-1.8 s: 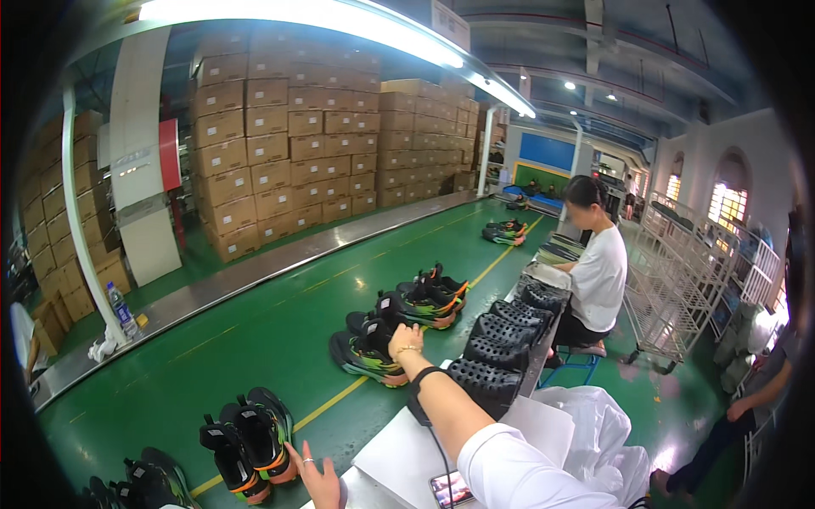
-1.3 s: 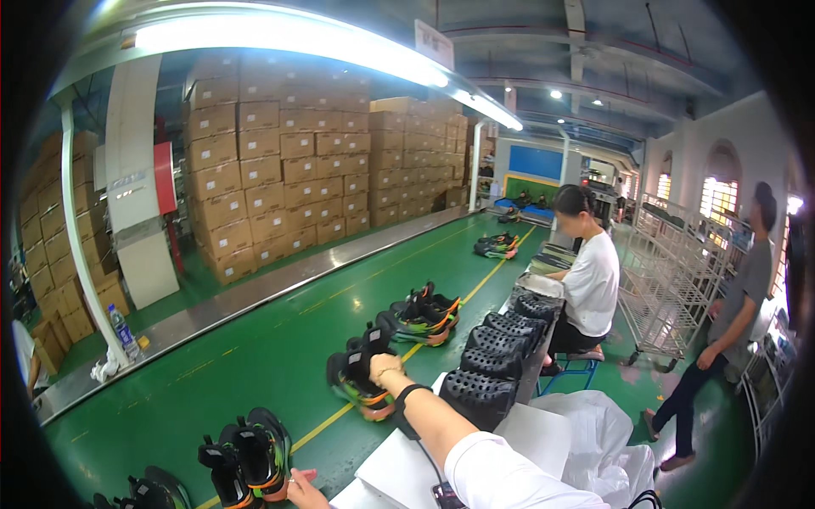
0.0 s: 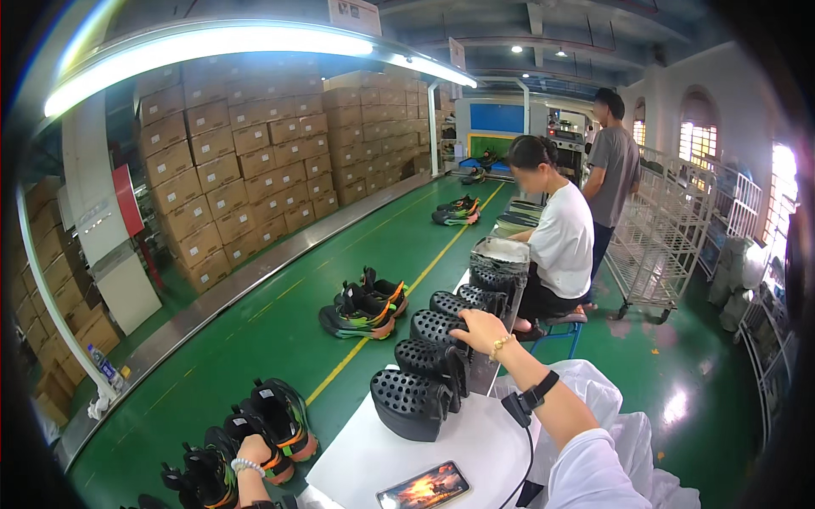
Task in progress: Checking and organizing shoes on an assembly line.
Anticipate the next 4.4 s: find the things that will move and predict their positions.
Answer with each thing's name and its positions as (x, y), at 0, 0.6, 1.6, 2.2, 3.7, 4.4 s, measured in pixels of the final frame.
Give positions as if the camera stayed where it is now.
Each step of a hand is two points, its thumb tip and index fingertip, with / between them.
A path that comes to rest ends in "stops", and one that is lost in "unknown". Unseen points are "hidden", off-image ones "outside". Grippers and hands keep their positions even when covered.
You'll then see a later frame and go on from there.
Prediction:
black sneaker with green and orange trim: (255, 445) (238, 451) (258, 453) (254, 458) (231, 467) (231, 467)
black sneaker with green and orange trim: (285, 417) (285, 417) (285, 417) (285, 417) (261, 441) (264, 445)
black perforated shoe insert: (452, 307) (430, 295) (427, 361) (248, 443) hidden hidden
left hand: (267, 447)/(264, 443) (261, 457)/(259, 458) (241, 469)/(267, 472) (285, 482)/(260, 476) (259, 451)/(262, 447) (281, 459)/(277, 458)
right hand: (453, 331)/(463, 315) (450, 317)/(465, 289) (495, 401)/(486, 334) (254, 456)/(267, 439) (437, 350)/(412, 306) (469, 324)/(475, 299)

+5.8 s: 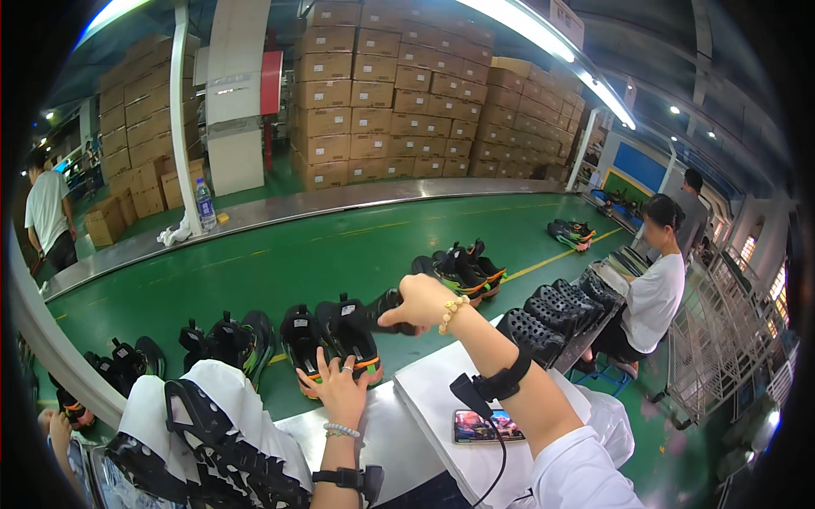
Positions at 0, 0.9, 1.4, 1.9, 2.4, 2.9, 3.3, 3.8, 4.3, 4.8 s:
black sneaker with green and orange trim: (303, 346) (303, 346) (303, 346) (287, 353) (267, 359) (297, 346) (237, 349) stops
black sneaker with green and orange trim: (350, 341) (338, 339) (346, 332) (327, 347) (315, 355) (339, 347) (316, 335) (304, 340) (290, 345) (275, 352)
black sneaker with green and orange trim: (446, 277) (446, 277) (446, 277) (446, 277) (446, 277) (446, 277) (446, 277) (437, 286) (418, 294) (373, 332)
black sneaker with green and orange trim: (478, 267) (478, 267) (478, 267) (478, 267) (478, 267) (478, 267) (478, 267) (478, 267) (455, 294) (419, 318)
left hand: (368, 375)/(353, 359) (357, 378)/(344, 366) (361, 377)/(349, 367) (311, 396)/(299, 387) (321, 425)/(316, 423) (318, 369)/(289, 354) (305, 356)/(278, 338) (432, 286)/(427, 259) (448, 308)/(435, 302) (391, 328)/(381, 326)
right hand: (386, 319)/(408, 317) (342, 345)/(353, 331) (343, 343)/(347, 342) (343, 404)/(342, 379) (353, 426)/(351, 399) (370, 446)/(360, 421) (584, 385)/(577, 360) (631, 442)/(636, 437) (610, 461)/(614, 457) (599, 449)/(602, 442)

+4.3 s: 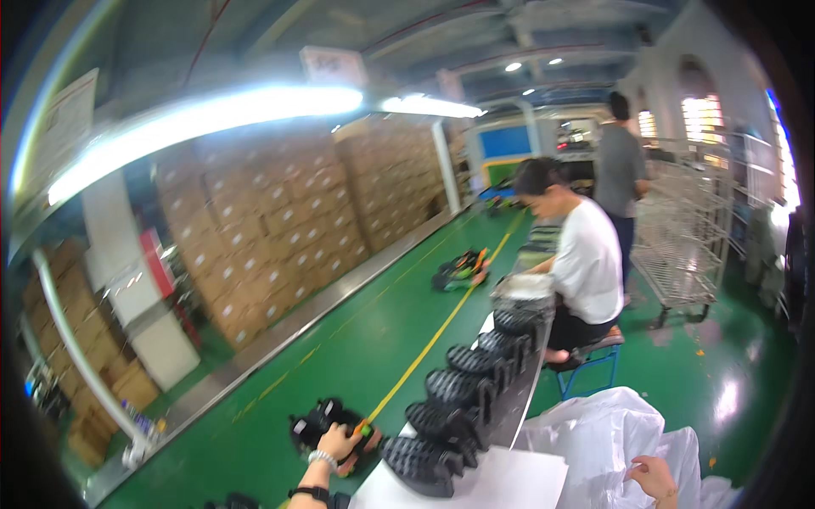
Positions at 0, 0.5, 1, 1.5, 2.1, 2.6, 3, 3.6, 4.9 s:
black sneaker with green and orange trim: (321, 440) (289, 498) (296, 498) outside (283, 508) outside (283, 505) (267, 504) outside
black sneaker with green and orange trim: (350, 426) (311, 477) (282, 492) (282, 492) (282, 492) (282, 492) (282, 492) (282, 492) (291, 507)
black perforated shoe insert: hidden hidden (475, 368) (438, 371) (295, 457) (270, 501) hidden hidden hidden
left hand: (361, 436)/(350, 433) (308, 485)/(302, 485) (301, 484)/(291, 476) outside (280, 499)/(282, 497) outside outside outside (304, 472)/(302, 471)
right hand: (629, 475)/(634, 464) (605, 477)/(607, 465) (491, 391)/(496, 366) (485, 376)/(504, 355) (326, 468)/(345, 447) (281, 507)/(290, 492) (284, 508)/(296, 503) outside (486, 374)/(499, 348)

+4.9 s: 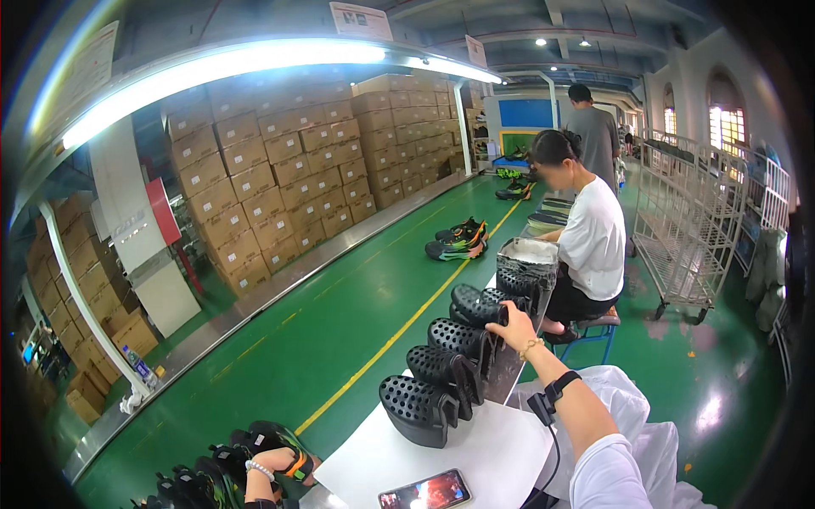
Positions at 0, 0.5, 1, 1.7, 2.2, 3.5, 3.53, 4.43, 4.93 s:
black sneaker with green and orange trim: (287, 452) (284, 453) (273, 456) (268, 459) (286, 452) (246, 474) (231, 487) stops
black perforated shoe insert: (484, 305) (299, 397) (272, 443) hidden hidden hidden hidden hidden hidden
left hand: (302, 416)/(300, 415) (286, 448)/(287, 447) (310, 478)/(292, 467) (308, 484)/(297, 472) (325, 505)/(321, 499) (264, 485)/(284, 489) (264, 484)/(287, 489) (304, 472)/(325, 479) (307, 473)/(325, 479)
right hand: (488, 327)/(503, 303) (329, 417)/(347, 392) (290, 457)/(291, 442) (294, 464)/(301, 457) (417, 506)/(417, 504) outside outside outside outside

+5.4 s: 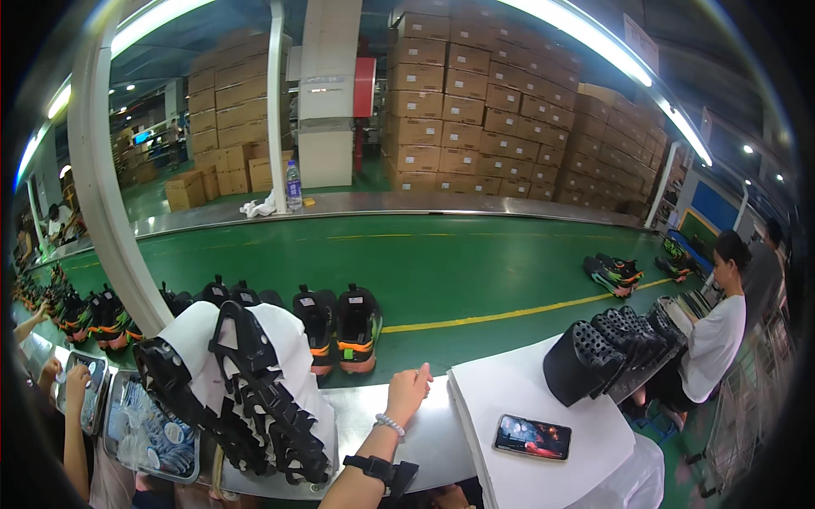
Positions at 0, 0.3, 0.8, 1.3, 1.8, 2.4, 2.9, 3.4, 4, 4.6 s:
left hand: (429, 366)/(432, 384) (413, 359)/(421, 361) (416, 359)/(425, 380) (391, 348)/(402, 348) (381, 338)/(391, 356) (392, 348)/(394, 339) (406, 352)/(416, 375) (409, 356)/(420, 374) (414, 360)/(424, 375) (415, 362)/(423, 374)
right hand: (427, 491)/(432, 490) (426, 493)/(430, 491) (421, 491)/(428, 491) (413, 478)/(413, 477) (418, 486)/(415, 485) (406, 484)/(407, 480) (407, 489)/(405, 481) (412, 489)/(410, 487) (419, 488)/(419, 496) (417, 487)/(417, 488)

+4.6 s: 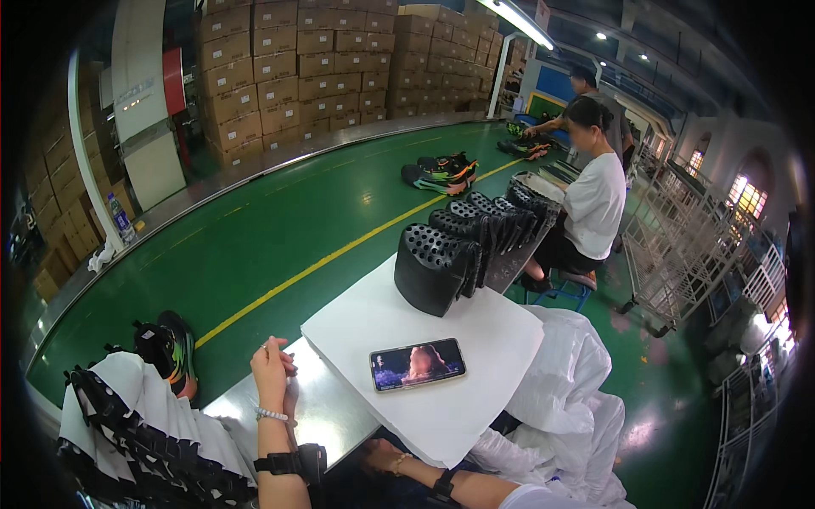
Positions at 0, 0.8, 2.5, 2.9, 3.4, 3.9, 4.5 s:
right hand: (355, 452)/(358, 452) (354, 455)/(359, 455) (482, 388)/(468, 377) (482, 391)/(467, 381) (507, 364)/(493, 354) (507, 368)/(493, 358) (532, 366)/(516, 353)

